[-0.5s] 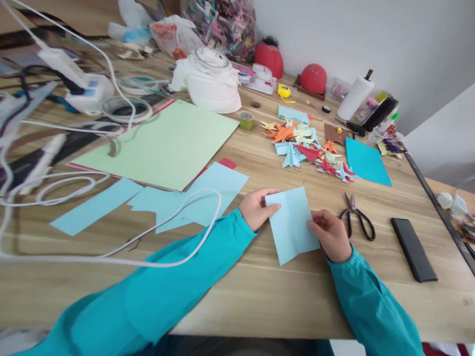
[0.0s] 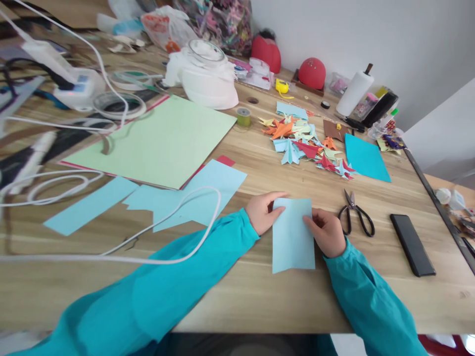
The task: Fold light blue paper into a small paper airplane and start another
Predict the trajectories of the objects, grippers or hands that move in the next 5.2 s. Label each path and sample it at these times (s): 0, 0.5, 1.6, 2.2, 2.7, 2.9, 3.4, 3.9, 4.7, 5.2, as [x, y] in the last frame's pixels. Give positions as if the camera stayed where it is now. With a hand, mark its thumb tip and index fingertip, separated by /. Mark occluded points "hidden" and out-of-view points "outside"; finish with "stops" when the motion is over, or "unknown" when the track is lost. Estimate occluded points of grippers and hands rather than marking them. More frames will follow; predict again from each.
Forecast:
left hand: [284, 207]/[288, 195] [287, 209]/[286, 207] [288, 203]/[287, 202] stops
right hand: [305, 218]/[304, 219] [305, 219]/[306, 206] [307, 212]/[308, 199] [307, 212]/[306, 203] [307, 210]/[299, 204] [306, 212]/[296, 205] [303, 216]/[292, 210] [306, 216]/[296, 208] [305, 218]/[294, 213] [305, 219]/[293, 214]

